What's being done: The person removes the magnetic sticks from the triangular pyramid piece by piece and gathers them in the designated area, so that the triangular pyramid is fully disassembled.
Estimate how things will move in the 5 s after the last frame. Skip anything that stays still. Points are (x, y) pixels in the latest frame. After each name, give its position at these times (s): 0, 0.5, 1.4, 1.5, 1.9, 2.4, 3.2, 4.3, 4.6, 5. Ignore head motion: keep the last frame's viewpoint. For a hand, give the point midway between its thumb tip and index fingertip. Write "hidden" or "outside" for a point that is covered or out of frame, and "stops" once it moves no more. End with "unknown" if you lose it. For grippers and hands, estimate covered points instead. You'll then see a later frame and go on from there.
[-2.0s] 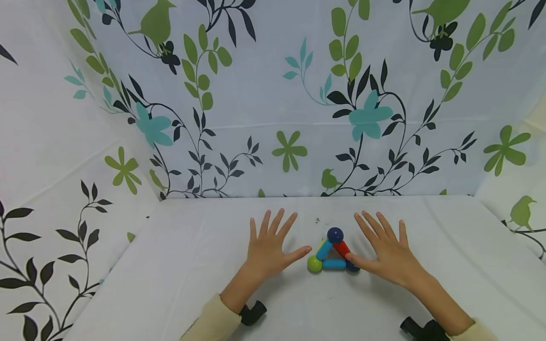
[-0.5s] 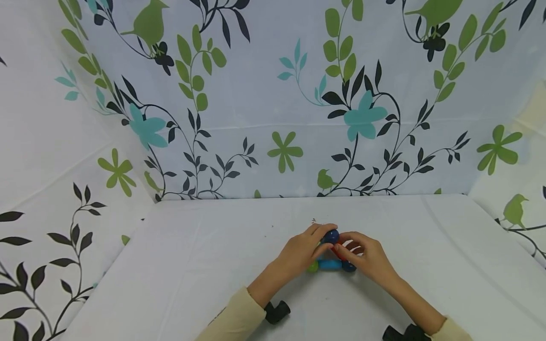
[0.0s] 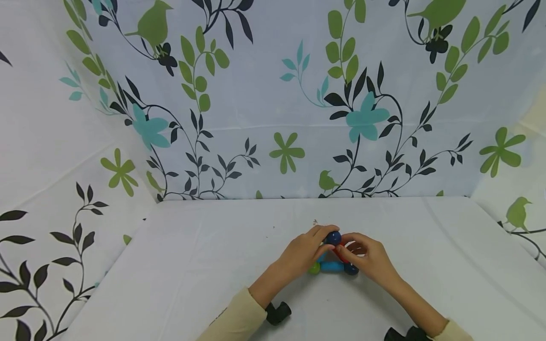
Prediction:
dark blue magnetic ball: (334, 238) (322, 233) (296, 232) (295, 233) (294, 240) stops
light blue magnetic stick: (322, 256) (318, 252) (305, 249) (304, 249) (304, 254) stops
red magnetic stick: (341, 254) (340, 252) (341, 251) (341, 250) (342, 250) (342, 250) (352, 247) (362, 253) stops
left hand: (331, 237) (320, 233) (294, 230) (293, 232) (289, 239) (312, 261) (311, 267) (310, 267) (311, 267) (309, 260)
right hand: (334, 244) (335, 245) (333, 244) (334, 245) (333, 246) (334, 245) (343, 240) (358, 247) (358, 249) (351, 244)

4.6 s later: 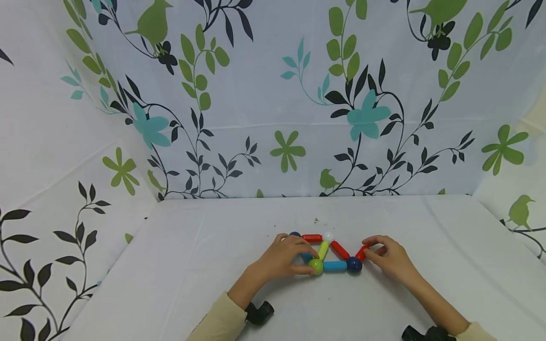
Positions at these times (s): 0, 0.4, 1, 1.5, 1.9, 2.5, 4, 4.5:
dark blue magnetic ball: (294, 236) (294, 237) (295, 239) (294, 241) (296, 243) (296, 243) (288, 253) (288, 253)
left hand: (312, 265) (310, 258) (296, 239) (294, 240) (296, 244) (296, 244) (289, 253) (289, 254)
right hand: (359, 247) (352, 242) (328, 241) (314, 243) (305, 243) (301, 243) (301, 244) (293, 256)

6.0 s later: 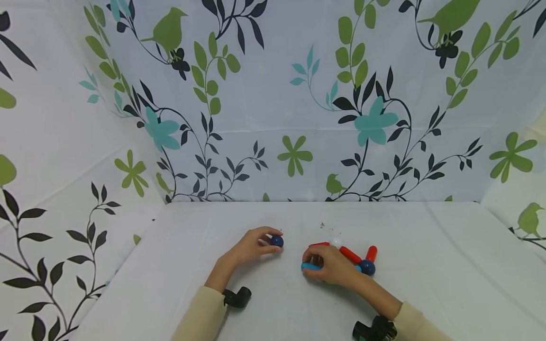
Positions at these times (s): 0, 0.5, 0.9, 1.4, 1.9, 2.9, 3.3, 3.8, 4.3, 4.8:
dark blue magnetic ball: (276, 242) (261, 236) stops
light blue magnetic stick: (311, 267) (310, 267) (310, 267) (307, 268) (312, 270) (312, 271) (312, 271) (310, 269) (305, 266) (297, 249)
magnetic stick-and-ball pyramid frame: (352, 262) (352, 262) (352, 262) (352, 262) (336, 266) (340, 268) (343, 269) stops
left hand: (277, 242) (263, 235) (262, 235) (264, 230) (282, 237) (308, 270) (316, 273) (318, 272) (311, 268) (301, 250)
right hand: (298, 268) (299, 267) (298, 267) (301, 265) (312, 262) (319, 275) stops

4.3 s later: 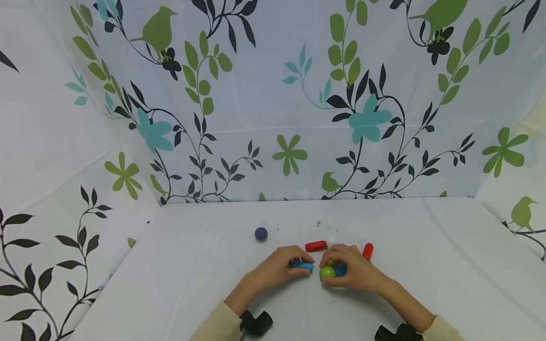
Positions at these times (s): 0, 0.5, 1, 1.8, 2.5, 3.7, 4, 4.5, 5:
light blue magnetic stick: (301, 265) (293, 249) (290, 239) stops
left hand: (308, 267) (298, 250) (293, 240) (293, 237) (311, 243) (319, 253) (319, 252) (318, 253) (311, 254)
right hand: (317, 273) (317, 273) (317, 273) (316, 265) (326, 247) stops

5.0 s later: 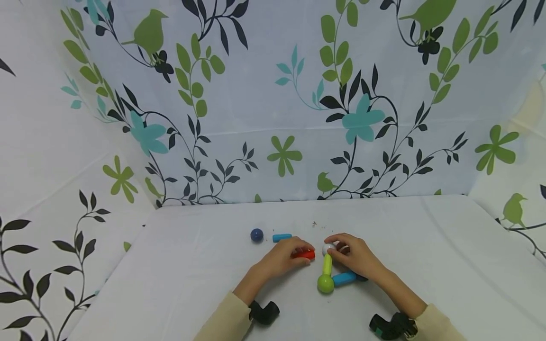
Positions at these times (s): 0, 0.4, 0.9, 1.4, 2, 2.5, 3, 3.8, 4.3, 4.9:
red magnetic stick: (304, 255) (290, 253) (283, 249) stops
white magnetic ball: (328, 249) (328, 249) (327, 250) (328, 249) (326, 251) (319, 256) (314, 263) (313, 265) stops
magnetic stick-and-ball pyramid frame: (338, 272) (338, 272) (338, 272) (338, 271) (338, 272) (336, 275) (334, 281) (334, 283) stops
left hand: (307, 255) (293, 254) (285, 249) (284, 248) (286, 245) (296, 250) (312, 265) (312, 267) (311, 269) (308, 270)
right hand: (322, 247) (322, 247) (323, 248) (328, 249) (327, 253) (322, 257) (319, 266) (317, 267) (320, 266) (314, 269)

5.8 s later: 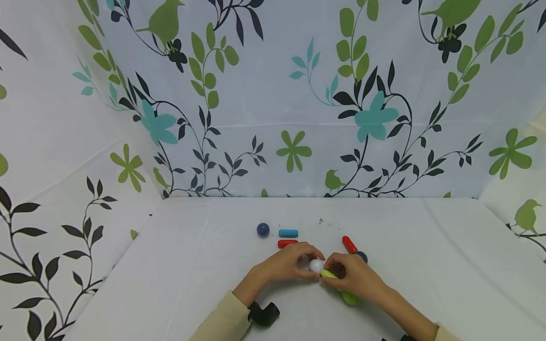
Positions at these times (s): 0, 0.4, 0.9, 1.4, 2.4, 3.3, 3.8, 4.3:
white magnetic ball: (317, 266) (317, 268) (317, 269) (304, 261) (266, 243) (263, 245) (262, 243) hidden
left hand: (315, 269) (317, 270) (317, 271) (305, 263) (267, 244) (264, 245) (266, 240) (282, 246)
right hand: (318, 275) (318, 275) (320, 276) (320, 277) (321, 276) (324, 271) (337, 272) (342, 290)

